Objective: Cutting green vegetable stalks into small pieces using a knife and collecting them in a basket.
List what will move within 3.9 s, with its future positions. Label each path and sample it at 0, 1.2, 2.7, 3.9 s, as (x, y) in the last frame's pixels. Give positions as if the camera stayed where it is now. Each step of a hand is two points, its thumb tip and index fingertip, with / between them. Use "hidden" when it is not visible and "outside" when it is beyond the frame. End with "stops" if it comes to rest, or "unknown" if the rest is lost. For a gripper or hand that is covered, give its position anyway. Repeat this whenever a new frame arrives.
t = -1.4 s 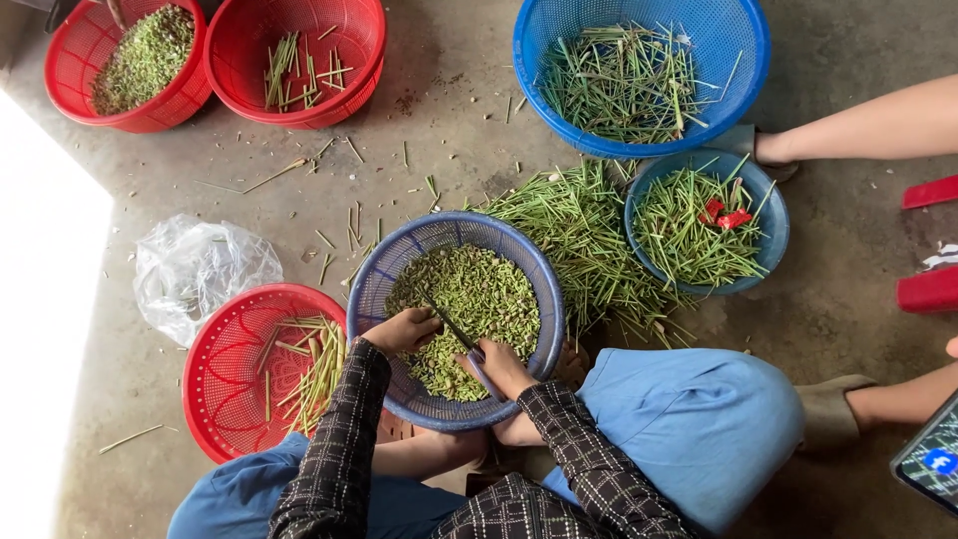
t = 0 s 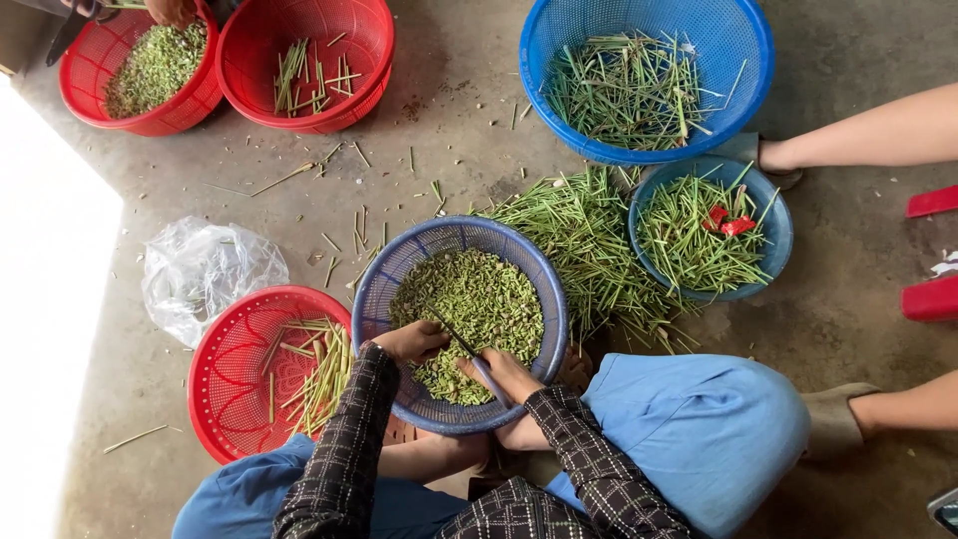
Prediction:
purple-handled scissors: (476, 358) (495, 323) (478, 343) (477, 348)
left hand: (449, 334)/(436, 344) (481, 355)/(473, 362) (433, 309)/(437, 319) (434, 316)/(441, 319)
right hand: (454, 360)/(480, 378) (479, 339)/(494, 342) (469, 359)/(487, 361) (465, 356)/(488, 358)

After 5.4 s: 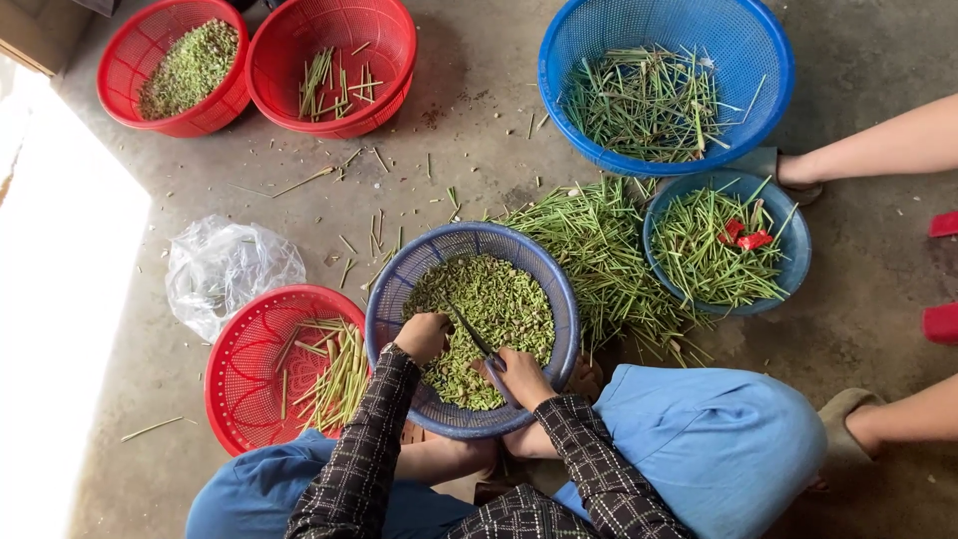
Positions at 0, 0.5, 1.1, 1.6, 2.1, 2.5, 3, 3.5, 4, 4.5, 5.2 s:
purple-handled scissors: (485, 353) (483, 352) (528, 327) (535, 319) (523, 323) (532, 320) (516, 320) (500, 323) (428, 300) (489, 297) (544, 278)
bunch of green stalks: hidden hidden hidden hidden hidden hidden (356, 347) (291, 340) (375, 329) (452, 319) (475, 335)
left hand: (448, 326)/(450, 334) (450, 324)/(449, 328) (464, 340)/(478, 314) (437, 324)/(440, 316) (367, 304)/(377, 301) (335, 358)/(323, 363) (371, 362)/(359, 363) (323, 335)/(309, 340) (410, 332)/(401, 328) (473, 335)/(461, 341) (477, 352)/(463, 348)
right hand: (479, 373)/(498, 374) (476, 374)/(496, 376) (506, 331)/(526, 351) (512, 329)/(529, 342) (503, 328)/(518, 345) (509, 333)/(527, 350) (497, 333)/(519, 349) (482, 339)/(503, 348) (421, 324)/(432, 319) (455, 323)/(481, 314) (529, 312)/(552, 304)

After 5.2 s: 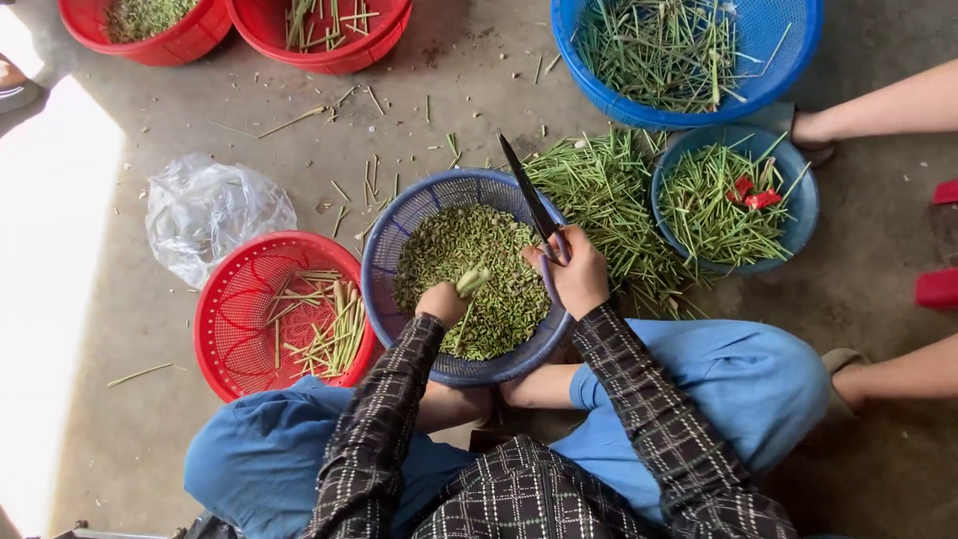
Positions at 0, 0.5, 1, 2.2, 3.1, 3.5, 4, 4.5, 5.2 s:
purple-handled scissors: (542, 222) (540, 257) (505, 259) (488, 293) (479, 303) (485, 306) (494, 308) (486, 303) (483, 309)
bunch of green stalks: (469, 284) (463, 262) (494, 284) (429, 267) (418, 273) (425, 283) (436, 297) (407, 269) (424, 287)
left hand: (470, 300)/(456, 298) (480, 278)/(476, 284) (507, 312)/(499, 319) (435, 261)/(428, 265) (435, 262)/(424, 267) (444, 273)/(435, 274) (451, 286)/(453, 290) (419, 258)/(423, 262) (437, 275)/(441, 275)
right hand: (525, 256)/(549, 249) (533, 270)/(551, 278) (484, 289)/(504, 273) (485, 296)/(494, 330) (481, 297)/(481, 330) (475, 312)/(485, 337) (475, 304)/(481, 346) (486, 302)/(487, 344) (467, 316)/(476, 342)

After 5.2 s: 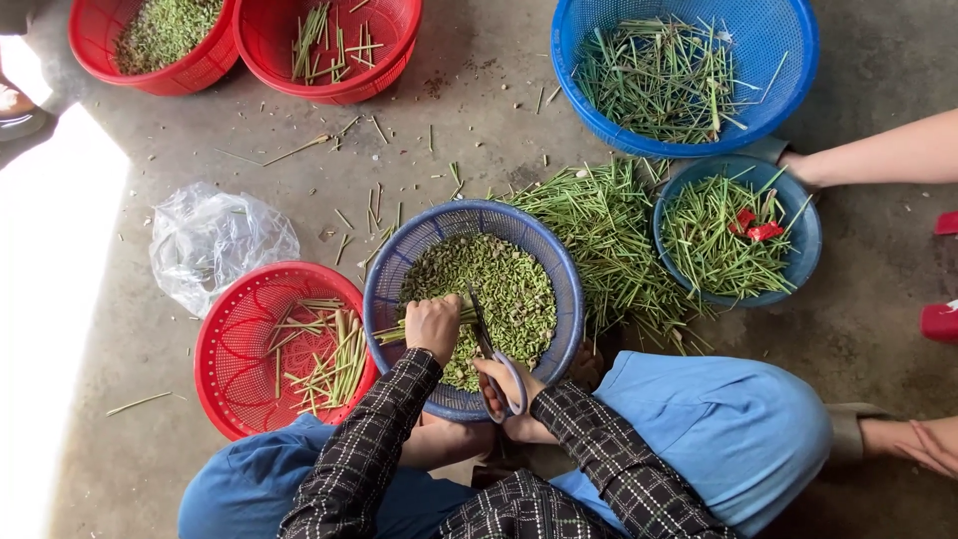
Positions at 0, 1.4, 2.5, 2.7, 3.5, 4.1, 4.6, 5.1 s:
purple-handled scissors: (488, 349) (511, 322) (484, 346) (482, 350) (484, 348) (479, 359) (524, 311) (522, 307)
bunch of green stalks: (428, 323) (480, 382) (431, 327) (422, 322) (411, 307) (427, 326) (491, 347) (488, 354)
left hand: (442, 311)/(446, 311) (507, 381)/(500, 387) (445, 314)/(447, 315) (437, 313)/(440, 314) (421, 298)/(423, 303) (444, 313)/(443, 322) (498, 346)/(488, 309) (504, 368)/(488, 360)
right hand: (472, 356)/(481, 383) (481, 340)/(502, 335) (469, 349)/(475, 375) (475, 364)/(480, 389) (483, 348)/(485, 387) (471, 373)/(476, 392) (482, 330)/(510, 327) (492, 322)/(511, 324)

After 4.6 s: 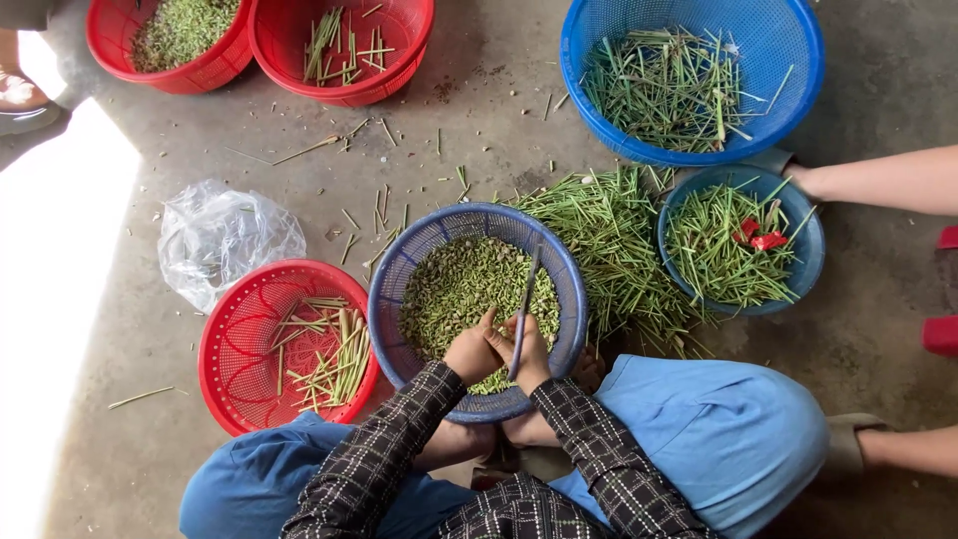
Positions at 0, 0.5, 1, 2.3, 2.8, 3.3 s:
purple-handled scissors: (524, 311) (522, 307) (478, 356) (481, 347) (485, 360) (474, 356)
bunch of green stalks: (491, 347) (488, 354) (422, 299) (430, 320) (429, 324) (420, 318)
left hand: (498, 346)/(488, 309) (503, 368)/(488, 360) (429, 299)/(424, 300) (446, 312)/(449, 313) (447, 319)/(447, 319) (436, 310)/(437, 310)
right hand: (482, 330)/(510, 328) (492, 322)/(511, 324) (478, 359)/(481, 384) (476, 339)/(478, 376) (477, 371)/(488, 392) (471, 351)/(474, 390)

